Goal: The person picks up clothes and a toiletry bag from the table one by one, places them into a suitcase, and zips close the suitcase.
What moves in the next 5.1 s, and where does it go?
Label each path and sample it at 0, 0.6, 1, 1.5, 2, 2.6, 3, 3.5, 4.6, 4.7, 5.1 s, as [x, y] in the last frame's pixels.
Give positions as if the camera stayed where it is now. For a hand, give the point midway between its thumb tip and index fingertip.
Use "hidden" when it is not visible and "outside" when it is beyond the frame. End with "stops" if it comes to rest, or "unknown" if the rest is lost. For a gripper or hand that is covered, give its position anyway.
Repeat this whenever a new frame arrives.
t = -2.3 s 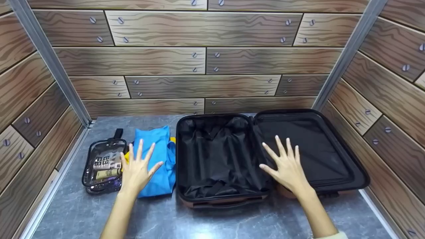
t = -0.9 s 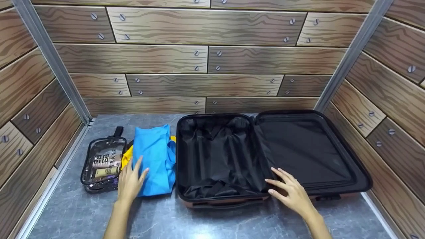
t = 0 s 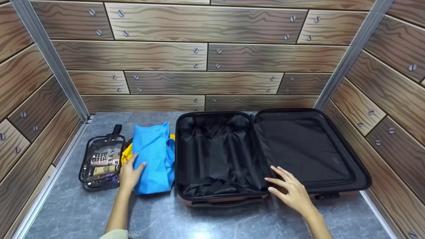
blue folded shirt: [153, 159] [153, 159] [154, 158] [154, 159] [154, 159] [154, 158] [154, 158] [153, 156] [154, 150] [156, 148] hidden
left hand: [149, 161] [152, 160] [152, 159] [156, 157] [156, 157] [156, 156] [156, 155] [154, 151] [152, 139] [153, 138] unknown

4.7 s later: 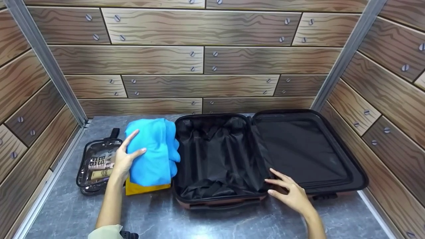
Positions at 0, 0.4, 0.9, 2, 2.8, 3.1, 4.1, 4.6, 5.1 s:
blue folded shirt: [153, 151] hidden hidden [182, 143] [190, 144] [193, 144] [201, 148] [206, 151] [208, 153]

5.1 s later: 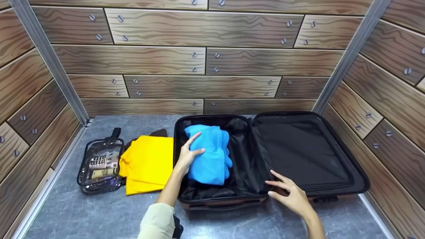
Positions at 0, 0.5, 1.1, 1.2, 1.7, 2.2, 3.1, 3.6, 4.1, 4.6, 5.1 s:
left hand: [209, 143] [213, 150] [205, 160] [204, 160] [203, 158] [198, 150] [150, 158] [140, 174] [136, 179] [139, 179] [142, 173]

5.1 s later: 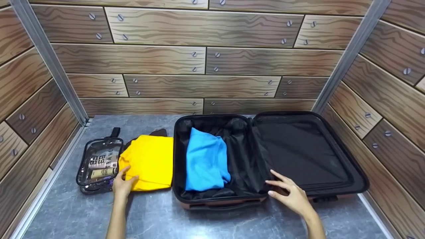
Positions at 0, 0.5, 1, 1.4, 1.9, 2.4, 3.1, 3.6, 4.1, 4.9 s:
yellow folded shirt: [147, 163] [148, 162] [148, 162] [148, 161] [149, 159] [149, 156] [145, 155] [142, 154] [138, 153] [140, 150]
left hand: [142, 173] [146, 171] [150, 170] [151, 170] [151, 166] [151, 160] [147, 156] [146, 154] [144, 152] [145, 150]

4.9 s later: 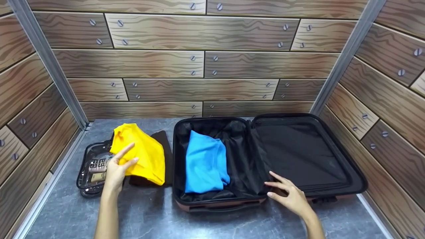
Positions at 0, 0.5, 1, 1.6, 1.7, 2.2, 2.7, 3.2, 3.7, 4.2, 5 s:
yellow folded shirt: [139, 153] [141, 151] [145, 150] [149, 148] [150, 148] [155, 146] [163, 146] [173, 145] [184, 146] [196, 147] [211, 150]
left hand: [144, 153] [146, 151] [151, 150] [155, 149] [156, 148] [160, 146] [169, 145] [179, 145] [189, 145] [201, 146] [216, 148]

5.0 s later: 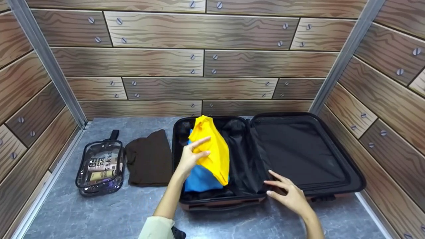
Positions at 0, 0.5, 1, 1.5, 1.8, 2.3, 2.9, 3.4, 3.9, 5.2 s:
yellow folded shirt: [211, 149] [221, 151] [223, 152] [223, 158] [219, 161] stops
left hand: [216, 147] [226, 148] [229, 149] [225, 156] [217, 158] [212, 164] [210, 165] [200, 162] [162, 159] [143, 177]

